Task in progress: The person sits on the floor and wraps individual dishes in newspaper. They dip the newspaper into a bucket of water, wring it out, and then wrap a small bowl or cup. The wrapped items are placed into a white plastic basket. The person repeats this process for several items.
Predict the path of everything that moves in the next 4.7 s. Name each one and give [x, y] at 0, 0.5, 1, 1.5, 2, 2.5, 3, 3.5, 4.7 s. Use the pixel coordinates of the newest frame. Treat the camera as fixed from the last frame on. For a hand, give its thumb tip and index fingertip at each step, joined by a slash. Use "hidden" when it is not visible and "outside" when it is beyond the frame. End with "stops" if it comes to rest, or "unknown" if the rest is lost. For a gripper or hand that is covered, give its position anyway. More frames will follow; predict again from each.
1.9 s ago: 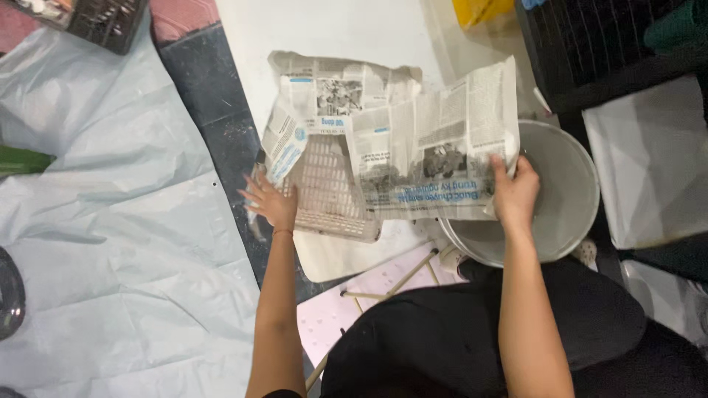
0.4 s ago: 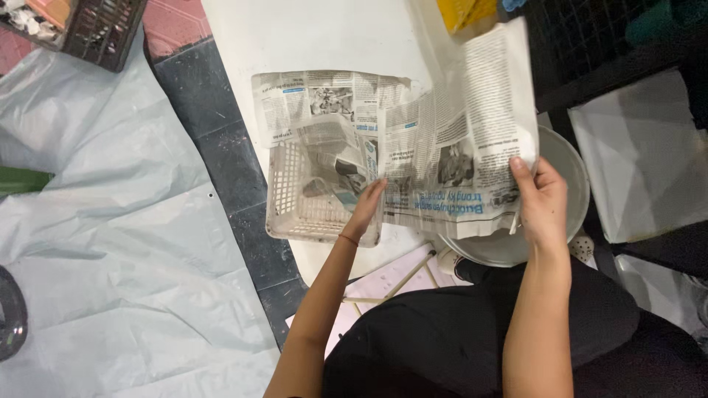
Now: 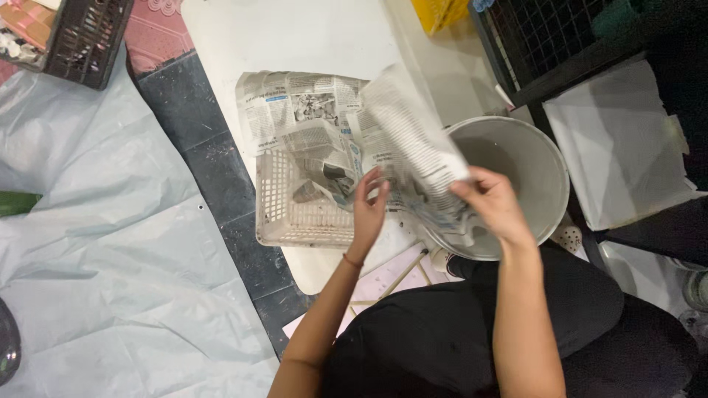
newspaper sheet with blue headline and wide photo: [418, 155] [406, 150] [393, 159] [394, 158] [395, 160] [396, 162] [395, 161] [394, 161] [437, 147]
left hand: [388, 187]/[377, 170] [407, 186]/[389, 153] [404, 185]/[389, 158] [392, 189]/[398, 188] [393, 191]/[395, 187] [390, 190]/[393, 190] [392, 189]/[395, 188] [384, 188]/[387, 189] [398, 192]/[404, 190]
right hand: [452, 186]/[447, 175] [429, 183]/[427, 186] [410, 188]/[414, 186] [408, 187]/[407, 178] [403, 189]/[401, 183] [402, 192]/[402, 186] [404, 190]/[404, 186] [389, 196]/[396, 182] [423, 191]/[433, 186]

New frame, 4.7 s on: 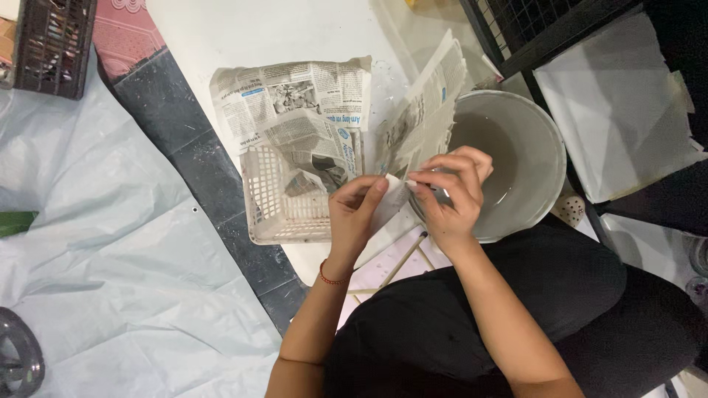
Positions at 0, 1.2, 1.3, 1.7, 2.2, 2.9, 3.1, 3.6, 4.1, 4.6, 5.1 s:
newspaper sheet with blue headline and wide photo: [418, 133] [409, 143] [409, 143] [390, 146] [398, 128] [420, 116] [418, 116] [427, 134] [507, 146] [464, 163] [343, 158]
left hand: [382, 184]/[388, 181] [388, 187]/[392, 182] [388, 187]/[392, 182] [358, 115]/[380, 110] [400, 198]/[385, 156] [403, 181]/[410, 154] [405, 180]/[413, 156] [342, 133]/[351, 117] [387, 132]/[392, 114] [372, 138]/[387, 133] [358, 196]/[351, 193]
right hand: [406, 182]/[415, 177] [407, 178]/[424, 176] [407, 178]/[424, 177] [371, 191]/[413, 137] [416, 176]/[409, 166] [428, 173]/[424, 177] [429, 174]/[423, 177] [483, 156]/[459, 141] [530, 156]/[495, 139] [509, 142]/[504, 124] [376, 208]/[395, 166]

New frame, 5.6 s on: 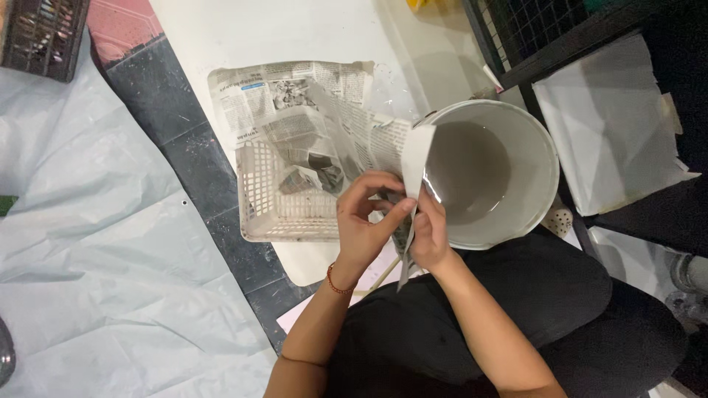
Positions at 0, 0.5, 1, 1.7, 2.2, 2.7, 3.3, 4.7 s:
newspaper sheet with blue headline and wide photo: [389, 149] [388, 153] [384, 155] [376, 157] [373, 158] [373, 170] [413, 155] [387, 233]
torn newspaper half with square photo: hidden hidden hidden hidden hidden hidden [255, 175] [340, 265]
left hand: [412, 203]/[400, 186] [412, 206]/[396, 189] [401, 199]/[392, 186] [403, 196]/[386, 190] [382, 189]/[378, 190] [332, 180]/[331, 175] [173, 183]/[154, 180] [347, 209]/[341, 208]
right hand: [424, 216]/[406, 175] [418, 213]/[399, 173] [412, 207]/[399, 174] [403, 210]/[393, 176] [392, 210]/[388, 176] [416, 164]/[414, 167] [549, 157]/[552, 157] [385, 215]/[386, 207]

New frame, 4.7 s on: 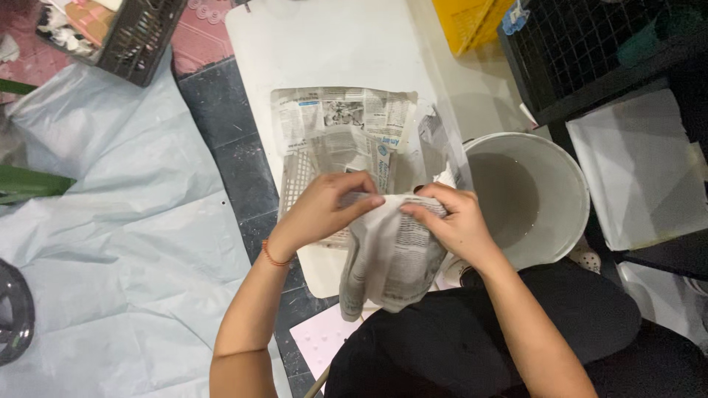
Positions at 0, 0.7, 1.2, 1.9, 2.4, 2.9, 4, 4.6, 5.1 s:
newspaper sheet with blue headline and wide photo: [409, 227] [422, 175] [424, 202] [434, 199] [441, 192] [484, 187] [475, 220] [461, 211] [462, 204]
torn newspaper half with square photo: [363, 249] [348, 176] [357, 208] [317, 179] [303, 154] [245, 186] [330, 186] [333, 189] [299, 190]
left hand: [376, 197]/[370, 199] [393, 206]/[387, 205] [384, 193]/[381, 190] [331, 159]/[328, 160] [240, 158]/[241, 162] [144, 194]/[156, 196] [333, 267]/[340, 247] [318, 217]/[321, 207] [224, 190]/[226, 180]
right hand: [408, 211]/[410, 205] [395, 214]/[401, 206] [407, 208]/[420, 204] [435, 192]/[445, 187] [484, 168]/[494, 166] [539, 169]/[544, 179] [394, 238]/[388, 204] [408, 249]/[413, 243] [404, 189]/[401, 183]

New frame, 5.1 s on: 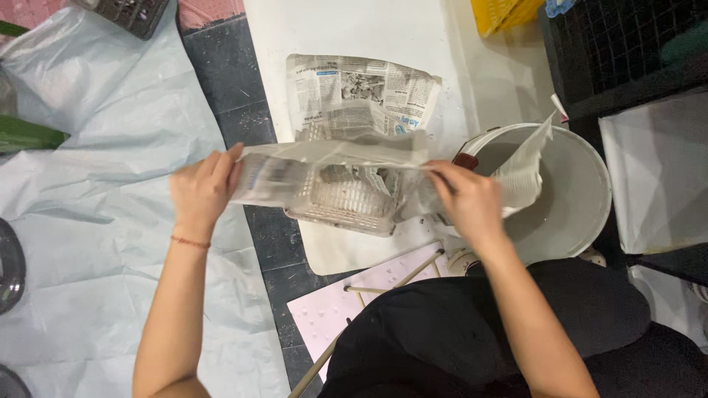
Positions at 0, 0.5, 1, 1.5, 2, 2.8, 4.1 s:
newspaper sheet with blue headline and wide photo: [487, 193] [490, 197] [496, 199] [498, 203] [474, 186] [474, 186] [423, 148]
torn newspaper half with square photo: [315, 166] [309, 159] [320, 159] [196, 101] [291, 172] [319, 152] [314, 148]
left hand: [237, 160]/[240, 149] [317, 217]/[315, 209] [278, 198]/[276, 196] [218, 161]/[218, 160] [327, 204]/[333, 186] [338, 227]/[347, 202] [317, 194]/[326, 181]
right hand: [429, 173]/[427, 167] [416, 181]/[415, 159] [421, 190]/[422, 172] [419, 194]/[419, 177] [397, 200]/[377, 186] [348, 130]/[351, 131] [427, 117]/[424, 114]

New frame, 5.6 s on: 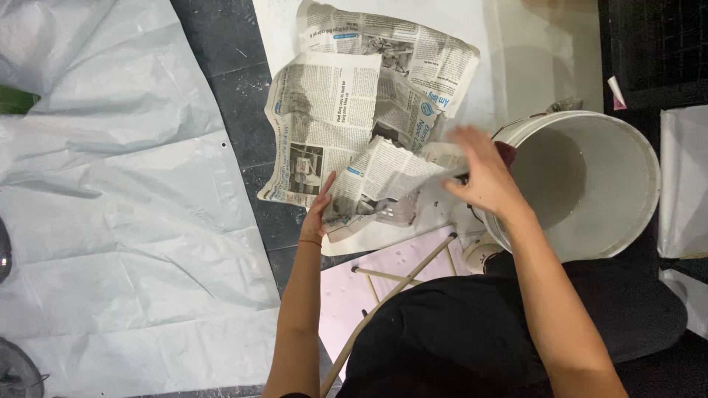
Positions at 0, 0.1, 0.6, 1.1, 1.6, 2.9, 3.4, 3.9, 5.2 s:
newspaper sheet with blue headline and wide photo: [382, 182] [383, 178] [375, 173] [363, 180] [389, 183] [373, 185] stops
creased newspaper piece with round blue logo: [405, 116] [405, 116] [405, 116] [405, 116] [405, 116] [405, 116] [405, 116] [405, 116] [453, 100]
left hand: [331, 194]/[334, 173] [327, 194]/[331, 170] [323, 198]/[322, 173] [326, 194]/[328, 173] [331, 194]/[327, 173] [306, 182]/[285, 181] [298, 184]/[280, 171] [338, 174]/[325, 153] [340, 173]/[330, 152]
right hand: [448, 182]/[452, 136] [468, 161]/[486, 132] [419, 143]/[431, 115] [391, 165]/[405, 139] [433, 170]/[453, 160] [440, 191]/[440, 193] [441, 194]/[443, 195] [409, 175]/[426, 148] [513, 92]/[509, 72]

